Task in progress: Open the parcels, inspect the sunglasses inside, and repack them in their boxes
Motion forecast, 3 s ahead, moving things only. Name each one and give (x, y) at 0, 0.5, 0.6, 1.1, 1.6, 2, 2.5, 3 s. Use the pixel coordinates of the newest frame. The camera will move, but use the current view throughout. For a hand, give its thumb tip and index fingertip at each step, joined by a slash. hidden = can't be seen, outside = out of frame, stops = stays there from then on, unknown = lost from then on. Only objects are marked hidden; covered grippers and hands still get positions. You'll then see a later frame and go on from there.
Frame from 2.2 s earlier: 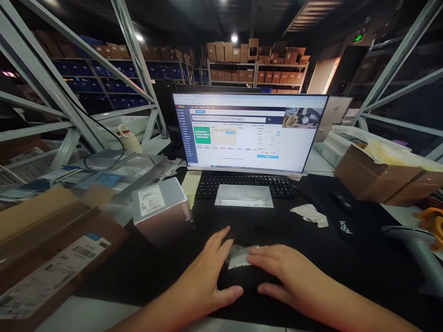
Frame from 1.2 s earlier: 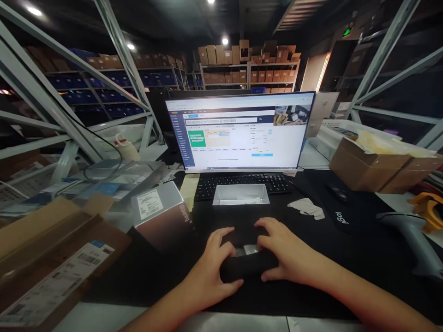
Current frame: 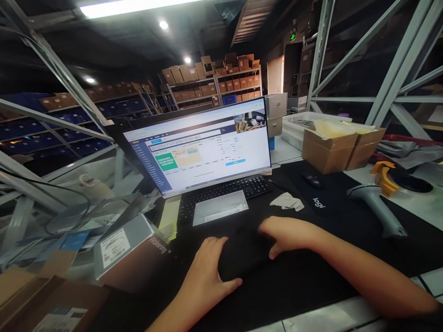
black zippered sunglasses case: (244, 251) (240, 260) (235, 265) (194, 255) (232, 262) (244, 258) (274, 165) (271, 179)
white inner box tray: (220, 207) (220, 207) (220, 207) (220, 207) (220, 207) (220, 207) (221, 207) (227, 228)
left hand: (234, 279)/(228, 239) (236, 292)/(234, 246) (238, 297)/(237, 252) (214, 271)/(169, 233) (232, 306)/(217, 237) (230, 294)/(229, 232) (215, 225)/(206, 215) (212, 252)/(210, 255)
right hand: (273, 263)/(260, 243) (255, 245)/(271, 254) (237, 248)/(254, 261) (225, 239)/(225, 259) (241, 207)/(249, 223) (253, 218)/(240, 205) (291, 156)/(295, 139) (294, 156)/(291, 149)

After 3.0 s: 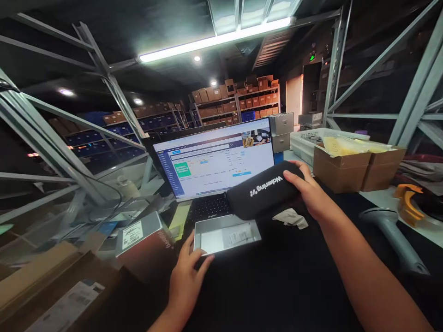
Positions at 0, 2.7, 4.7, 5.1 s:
black zippered sunglasses case: (264, 191) (224, 271) (185, 269) hidden
white inner box tray: (226, 234) (223, 274) (181, 297) hidden
silver sunglasses box sleeve: (145, 245) (145, 245) (261, 258) (240, 277)
left hand: (208, 255)/(206, 258) outside/(180, 283) (153, 317)/(159, 262) (203, 313)/(210, 246)
right hand: (283, 171)/(286, 164) (204, 237)/(196, 204) (295, 268)/(282, 220) (270, 312)/(269, 234)

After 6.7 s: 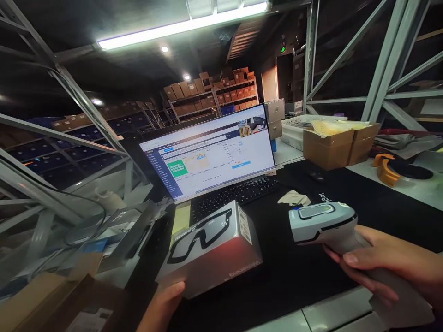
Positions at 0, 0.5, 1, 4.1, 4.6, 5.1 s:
silver sunglasses box sleeve: (210, 249) (230, 247) (233, 245) stops
yellow sticker backing sheet: (181, 219) (181, 219) (181, 219) (181, 219) (173, 225) (163, 223)
left hand: (184, 279)/(194, 260) (211, 276)/(194, 241) (179, 258)/(195, 234) (150, 218)/(147, 220) (179, 226)/(171, 226) (177, 215)/(180, 214)

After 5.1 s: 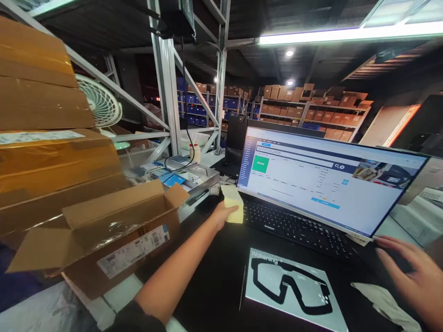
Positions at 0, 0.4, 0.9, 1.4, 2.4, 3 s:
silver sunglasses box sleeve: (291, 290) (291, 290) (291, 290) (291, 290) (321, 288) (328, 291)
yellow sticker backing sheet: (233, 204) (262, 217) (263, 217) (238, 211) (259, 220) (259, 220)
left hand: (240, 202)/(239, 201) (273, 222)/(269, 209) (269, 212)/(272, 213) (243, 210)/(240, 211) (278, 280)/(298, 245) (289, 276)/(298, 247)
right hand: (377, 249)/(373, 242) (279, 216)/(273, 213) (283, 220)/(279, 224) (358, 287)/(352, 259) outside/(419, 293) outside

